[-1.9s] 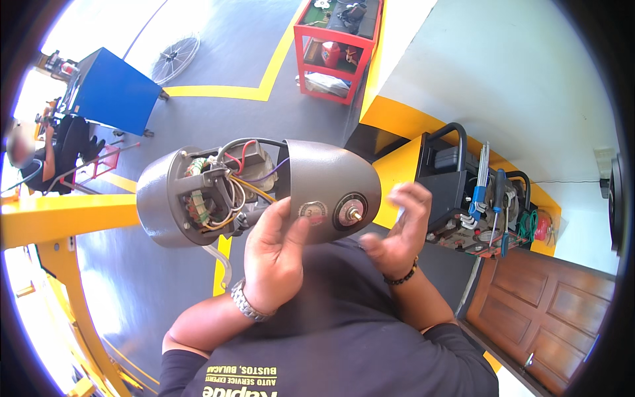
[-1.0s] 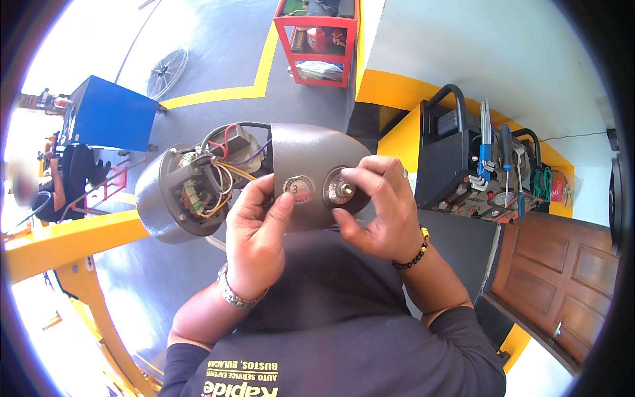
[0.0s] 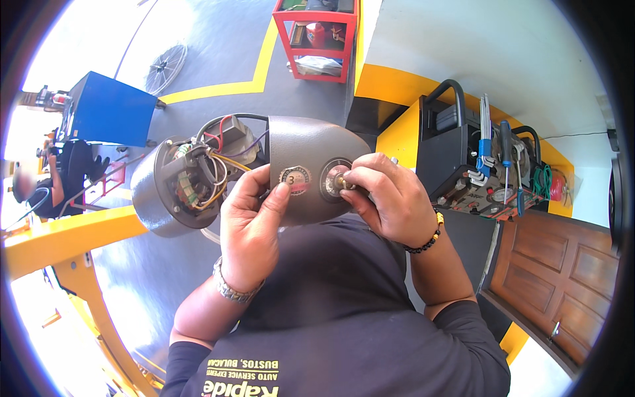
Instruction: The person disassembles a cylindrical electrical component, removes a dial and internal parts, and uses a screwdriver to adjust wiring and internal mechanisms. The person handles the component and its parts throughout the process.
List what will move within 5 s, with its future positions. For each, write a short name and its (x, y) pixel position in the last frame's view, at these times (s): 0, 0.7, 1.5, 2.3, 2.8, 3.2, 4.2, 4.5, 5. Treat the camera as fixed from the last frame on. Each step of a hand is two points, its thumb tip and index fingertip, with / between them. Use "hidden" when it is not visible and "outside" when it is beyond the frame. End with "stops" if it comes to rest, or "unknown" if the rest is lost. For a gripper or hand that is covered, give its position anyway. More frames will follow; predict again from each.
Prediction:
gray dome-shaped motor cover: (316, 170) (314, 157) (318, 159) (312, 169) (309, 170) (312, 170) (343, 167) (349, 164) (356, 161)
black rotary switch with brass shaft: (342, 182) hidden hidden (336, 170) (320, 169) (327, 172) (255, 159) (222, 170) (208, 159)
small metal retaining nut with washer: (338, 181) (336, 172) (340, 171) (334, 170) (317, 172) (323, 178) (391, 174) (407, 167) (417, 161)
left hand: (281, 187)/(284, 163) (270, 180)/(275, 154) (281, 171)/(283, 146) (295, 163)/(308, 147) (265, 166)/(283, 143) (274, 170)/(288, 145) (246, 200)/(230, 151) (215, 202)/(206, 156) (195, 183)/(197, 150)
right hand: (351, 190)/(351, 174) (344, 183)/(345, 173) (349, 176)/(346, 168) (341, 178)/(341, 160) (385, 180)/(340, 147) (380, 192)/(348, 144) (412, 179)/(369, 150) (427, 176)/(383, 154) (430, 174)/(393, 153)

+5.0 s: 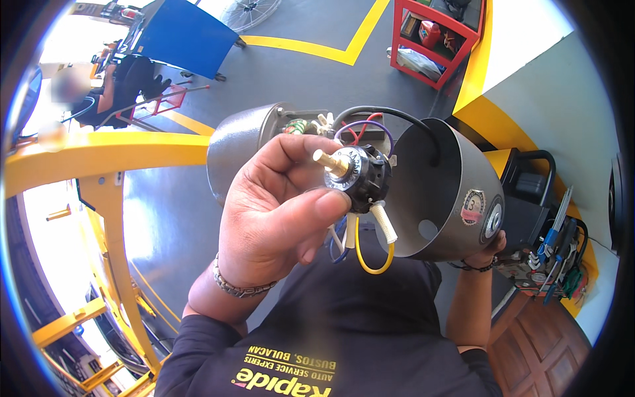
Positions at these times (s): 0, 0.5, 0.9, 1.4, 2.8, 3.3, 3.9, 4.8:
gray dome-shaped motor cover: (443, 191) (449, 184) (438, 187) (439, 187) (452, 198) (405, 170) (386, 138) (335, 87)
black rotary switch with brass shaft: (359, 177) (253, 241) (209, 215) (299, 255) hidden (372, 108) stops
small metal retaining nut with washer: (495, 218) (464, 207) (431, 195) (419, 189) hidden (311, 194) (333, 248) (471, 260)
left hand: (330, 200)/(328, 144) (289, 295)/(231, 184) (224, 254)/(201, 173) (321, 280)/(322, 244) (421, 194)/(433, 187) (309, 208)/(297, 190) (330, 254)/(326, 244) (467, 269)/(471, 257)
right hand: (501, 237)/(478, 200) (498, 224)/(472, 187) (462, 208)/(426, 159) (455, 213)/(431, 155) (446, 212)/(436, 149) (441, 158)/(405, 142) (428, 131)/(398, 131) (490, 271)/(508, 246)

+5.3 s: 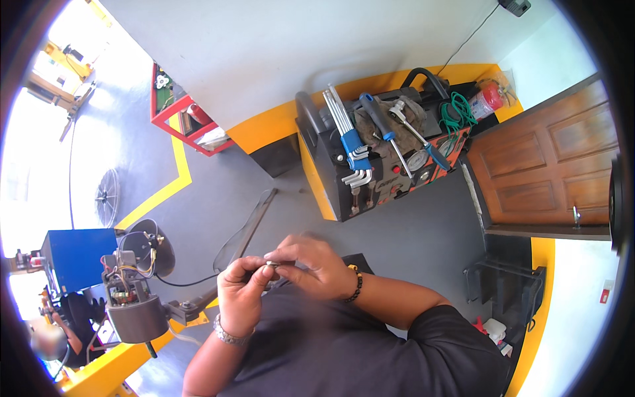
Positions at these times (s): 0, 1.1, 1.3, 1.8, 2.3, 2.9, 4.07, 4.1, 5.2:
gray fan motor with exposed wiring: (133, 304) (133, 304) (133, 304) (133, 304) (130, 305) (142, 308) (156, 340) stops
black rotary switch with brass shaft: (155, 241) (155, 241) (155, 241) (165, 239) (137, 263) (186, 264) (205, 342) (204, 342) (196, 321)
left hand: (268, 268)/(267, 262) (217, 329)/(209, 319) (231, 342)/(222, 331) (224, 351)/(216, 342) (141, 309)/(115, 306) (164, 333)/(125, 306) (162, 328)/(151, 303) (167, 327)/(158, 300) (177, 326)/(182, 300)
right hand: (279, 271)/(271, 258) (287, 223)/(269, 209) (193, 255)/(190, 239) (173, 249)/(166, 225) (153, 269)/(141, 242) (207, 261)/(196, 233) (224, 347)/(209, 325) (223, 348)/(207, 326) (219, 322)/(208, 310)

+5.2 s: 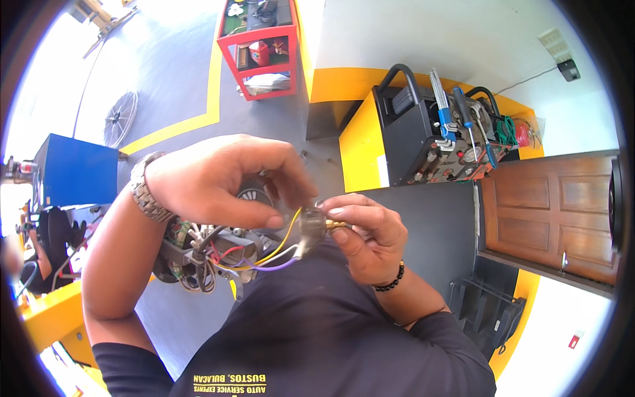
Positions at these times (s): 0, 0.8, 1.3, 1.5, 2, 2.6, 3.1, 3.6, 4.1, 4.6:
black rotary switch with brass shaft: (313, 224) (319, 235) (319, 243) (327, 238) (327, 225) (323, 217) (321, 223) (297, 212) (281, 204) (271, 201)
left hand: (277, 230)/(303, 192) (304, 226)/(306, 210) (305, 237)/(310, 222) (312, 217)/(324, 203) (300, 194)/(317, 183) (293, 232)/(311, 195) (290, 234)/(326, 199) (279, 233)/(305, 192) (269, 237)/(292, 188) (262, 237)/(275, 188)
right hand: (328, 235)/(331, 213) (351, 227)/(340, 213) (349, 219)/(325, 219) (355, 216)/(327, 216) (368, 199)/(313, 200) (343, 197)/(315, 204) (342, 202)/(329, 223) (481, 124)/(481, 116) (483, 122)/(484, 118) (495, 144)/(495, 139)

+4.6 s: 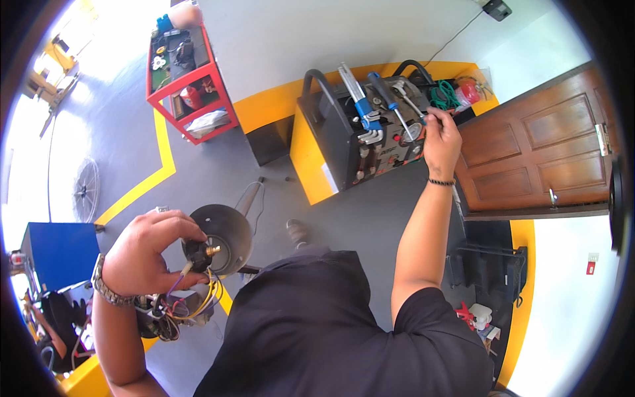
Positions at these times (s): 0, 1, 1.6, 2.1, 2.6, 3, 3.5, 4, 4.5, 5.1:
black rotary switch with brass shaft: (198, 254) hidden hidden hidden (130, 275) (158, 268) (234, 285) (242, 305) hidden hidden
black control knob: (290, 179) (290, 179) (289, 181) (285, 203) (269, 193) (262, 259) (283, 282) (258, 309) hidden hidden
left hand: (203, 285)/(197, 242) (192, 294)/(168, 268) (240, 268)/(222, 265) (218, 264)/(197, 257) (144, 296)/(127, 257) (174, 298)/(157, 250) (226, 304)/(237, 273) (236, 321)/(240, 293) (232, 313)/(237, 301) (227, 307)/(237, 296)
right hand: (429, 115)/(428, 109) (286, 207)/(290, 204) (288, 189)/(287, 183) (283, 209)/(285, 207) (283, 205)/(265, 177) (280, 264)/(248, 237) (298, 284)/(286, 268) (281, 308)/(276, 290) (280, 303)/(275, 289) (278, 300)/(269, 284)

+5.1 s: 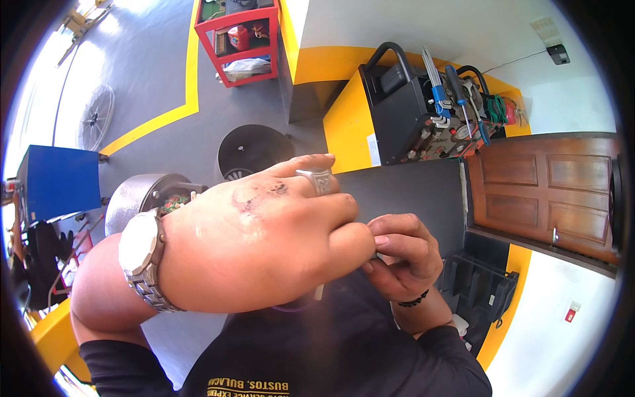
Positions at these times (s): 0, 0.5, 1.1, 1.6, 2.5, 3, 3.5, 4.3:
black rotary switch with brass shaft: hidden (330, 259) (333, 254) (335, 256) (320, 259) (320, 260) (328, 255) (314, 231)
black control knob: hidden (357, 252) (370, 241) (371, 241) (344, 260) (342, 259) (346, 250) (332, 228)
left hand: (300, 259)/(331, 245) (301, 272)/(330, 242) (298, 262)/(324, 235) (302, 266)/(326, 235) (309, 278)/(314, 247) (302, 278)/(323, 234) (308, 272)/(338, 232) (305, 257)/(333, 216)
right hand: (357, 257)/(369, 236) (354, 259)/(367, 242) (366, 251)/(389, 234) (383, 245)/(386, 214) (352, 271)/(354, 239) (346, 267)/(354, 243) (354, 253)/(359, 247) (461, 118)/(469, 109)

